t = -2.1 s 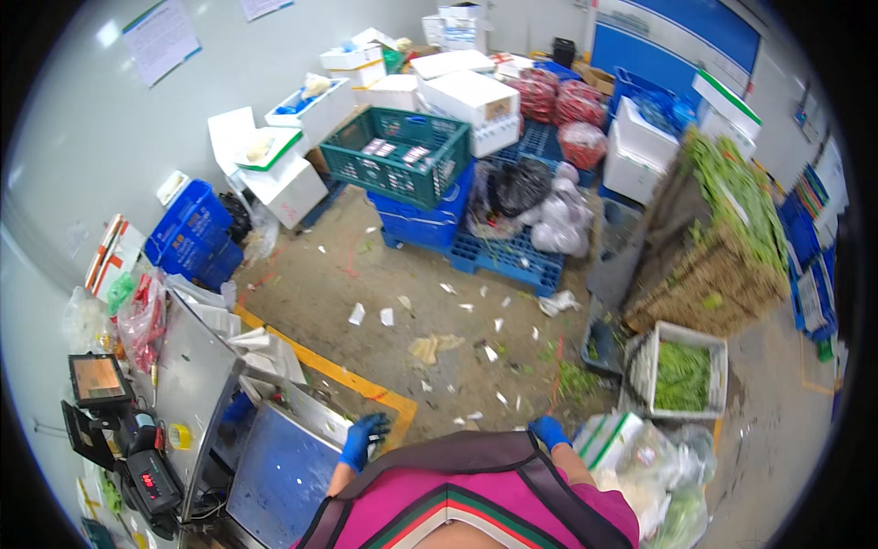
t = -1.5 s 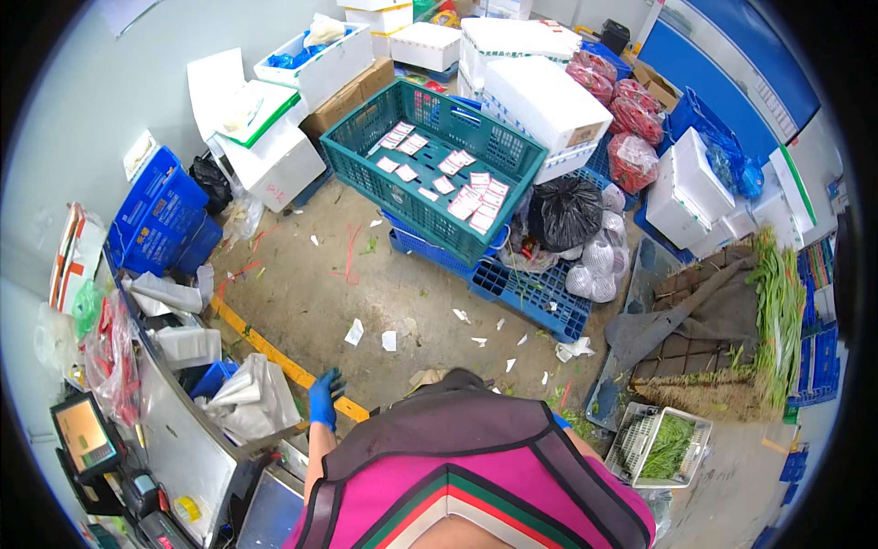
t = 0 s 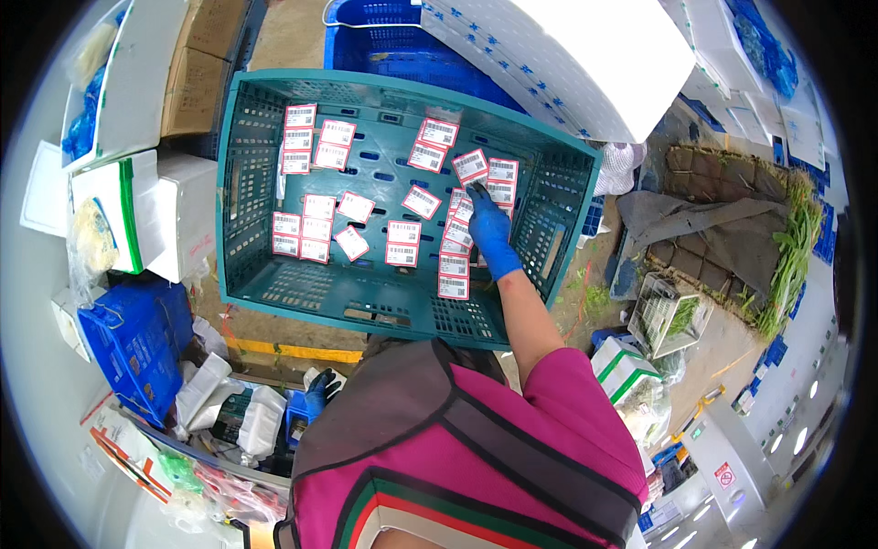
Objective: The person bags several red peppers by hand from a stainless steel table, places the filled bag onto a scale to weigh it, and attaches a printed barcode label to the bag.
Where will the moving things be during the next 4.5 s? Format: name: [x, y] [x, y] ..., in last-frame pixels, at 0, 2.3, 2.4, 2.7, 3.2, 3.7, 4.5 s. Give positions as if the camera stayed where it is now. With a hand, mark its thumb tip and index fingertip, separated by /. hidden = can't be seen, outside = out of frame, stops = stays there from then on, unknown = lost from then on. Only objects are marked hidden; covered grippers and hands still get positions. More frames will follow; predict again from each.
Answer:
single barcode label: [471, 166] [499, 153] stops
single barcode label: [421, 202] [421, 202] [421, 202] [410, 197] [382, 189] [385, 184] [342, 149]
left hand: [319, 376]/[323, 369] [322, 375]/[326, 367] [324, 375]/[328, 368] [331, 378]/[334, 371] [339, 383]/[343, 378] [342, 380]/[346, 374] [347, 388]/[351, 382]
right hand: [479, 212]/[469, 190] [431, 223]/[422, 206] [430, 221]/[421, 204] [424, 207]/[422, 185] [399, 196]/[396, 167] [404, 179]/[408, 171] [384, 155]/[381, 139]

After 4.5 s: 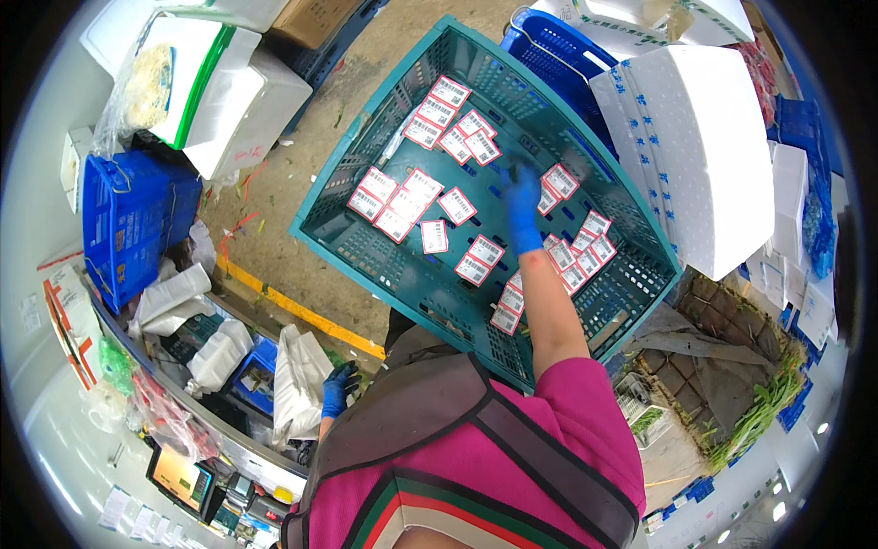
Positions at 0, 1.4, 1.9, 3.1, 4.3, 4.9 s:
strip of two barcode labels: [372, 194] [372, 194] [372, 194] [372, 194] [334, 328] [324, 466]
left hand: [347, 369]/[352, 364] [317, 348]/[314, 344] [220, 262]/[225, 258] unknown
right hand: [503, 172]/[508, 157] [399, 213]/[395, 190] [234, 263]/[218, 247] [411, 175]/[420, 164] [359, 322]/[394, 312] [326, 464]/[336, 455]

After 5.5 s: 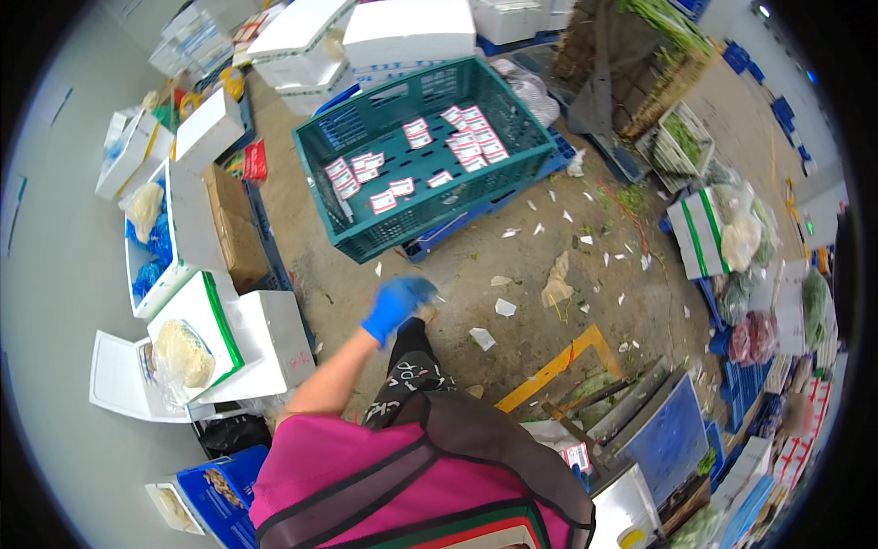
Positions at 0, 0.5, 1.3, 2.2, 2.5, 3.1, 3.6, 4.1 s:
strip of two barcode labels: [576, 458] [530, 300] [370, 207] hidden hidden hidden hidden hidden
strip of three barcode labels: [343, 203] [344, 218] [262, 203] [556, 363] [579, 510] outside outside [603, 547]
left hand: [426, 294]/[428, 287] [379, 224]/[368, 209] [235, 196]/[236, 190] [523, 307]/[530, 304] [571, 414]/[573, 412] [616, 484]/[614, 483] [598, 522]/[593, 521] [573, 465]/[568, 463]
right hand: [577, 459]/[577, 460] [547, 308]/[549, 305] [379, 214]/[388, 213] [558, 373]/[552, 367] [575, 514]/[575, 510] outside outside [525, 513]/[526, 512]

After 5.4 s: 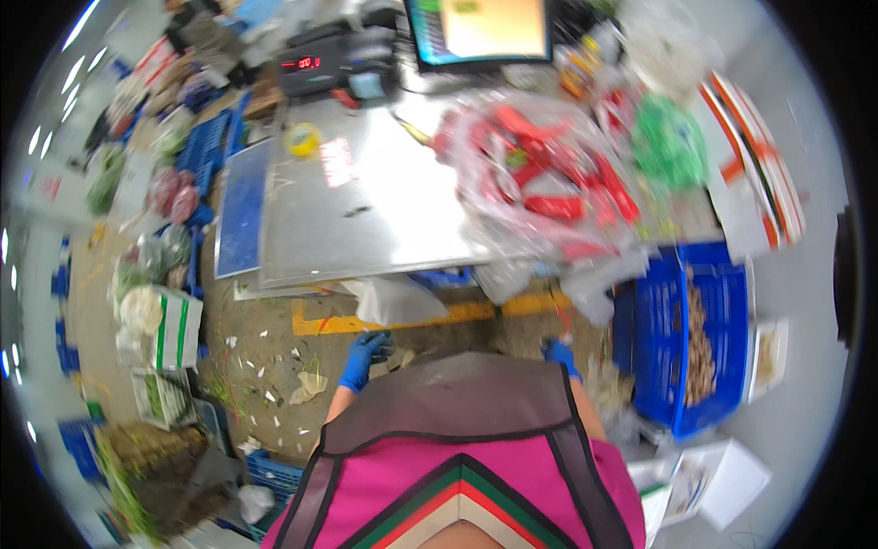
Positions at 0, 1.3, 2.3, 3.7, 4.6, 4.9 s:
small white translucent plastic bag: hidden hidden [520, 321] [395, 328] [365, 304] [368, 293]
left hand: [378, 339]/[385, 337] [441, 335]/[456, 340] [440, 340]/[451, 341] [309, 324]/[316, 318] [265, 300]/[281, 286] [272, 306]/[286, 294]

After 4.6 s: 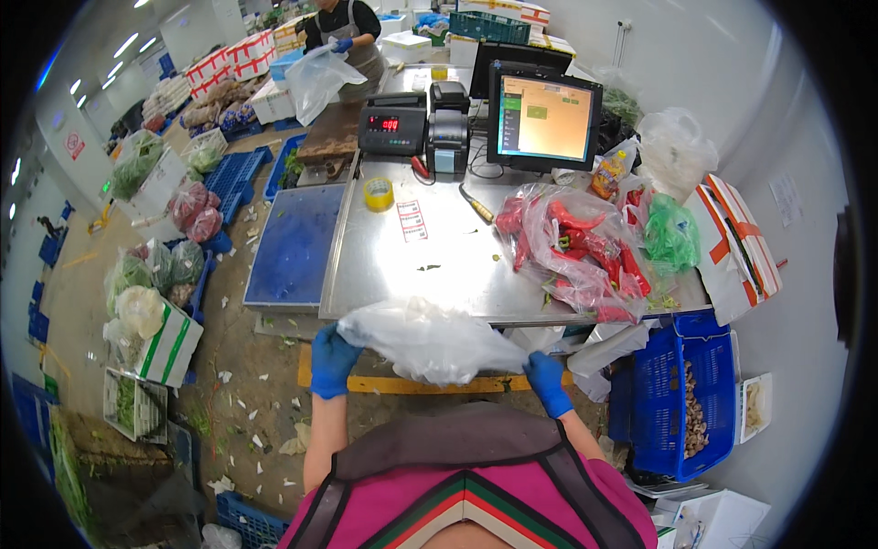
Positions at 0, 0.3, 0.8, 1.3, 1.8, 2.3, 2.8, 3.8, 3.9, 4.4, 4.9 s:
small white translucent plastic bag: [432, 343] [432, 336] [473, 300] [488, 259] [455, 268] [541, 199] [437, 229] [524, 183] [523, 189] [542, 131] [510, 152]
large clear plastic bag: [576, 250] [576, 250] [576, 250] [570, 224] [552, 246] [596, 176] [557, 235] [602, 144] [599, 145] [612, 132] [612, 124]
pile of red peppers: [579, 250] [579, 250] [579, 250] [579, 250] [579, 250] [607, 189] [551, 247] [571, 217] [571, 222] [579, 241] [564, 248]
left hand: [336, 322]/[356, 313] [330, 333]/[345, 326] [428, 283]/[424, 265] [468, 270]/[446, 248] [507, 224]/[490, 227] [554, 159]/[560, 165] [470, 228]/[468, 218] [511, 105]/[508, 105] [508, 99]/[504, 100] [553, 43]/[549, 42] [507, 65]/[503, 63]
right hand: [520, 363]/[528, 364] [521, 331]/[524, 321] [465, 268]/[460, 253] [550, 193]/[549, 174] [600, 263]/[605, 252] [662, 177]/[656, 173] [620, 272]/[624, 272] [643, 112]/[638, 113] [638, 109]/[633, 111] [618, 69]/[614, 71] [640, 93]/[635, 94]

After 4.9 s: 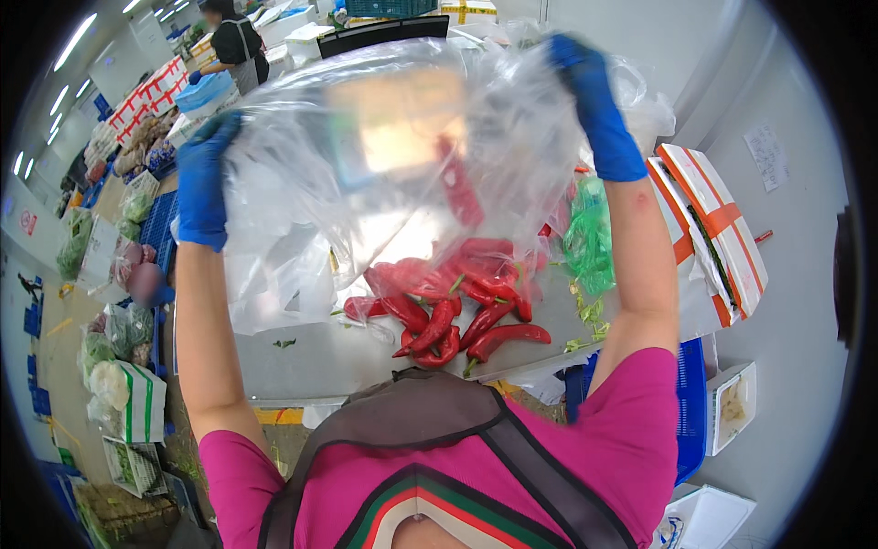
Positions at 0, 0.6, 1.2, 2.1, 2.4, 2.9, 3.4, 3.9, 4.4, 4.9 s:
small white translucent plastic bag: [274, 254] [243, 228] [298, 411] [371, 470] [350, 493] outside [349, 499] [285, 430] [267, 381] [288, 321]
large clear plastic bag: [412, 165] [438, 145] [606, 146] [429, 484] [399, 465] hidden hidden hidden hidden hidden
long red pepper: hidden hidden [396, 290] [396, 290] [396, 290] [396, 290] [396, 290] [396, 290] [385, 303] [370, 294]
left hand: [239, 126]/[245, 116] [187, 69]/[213, 43] [244, 438]/[256, 425] [421, 484]/[427, 474] [382, 505]/[370, 493] [381, 548]/[377, 548] [357, 528]/[355, 521] [235, 468]/[243, 461] [217, 390]/[234, 383] [348, 317]/[347, 288]
right hand: [518, 61]/[514, 63] [496, 8]/outside [770, 174]/[763, 161] [424, 490]/[417, 477] [404, 447]/[399, 442] [349, 386]/[348, 379] [350, 487]/[337, 479] [371, 315]/[379, 269] [393, 327]/[400, 297] [365, 325]/[379, 277]

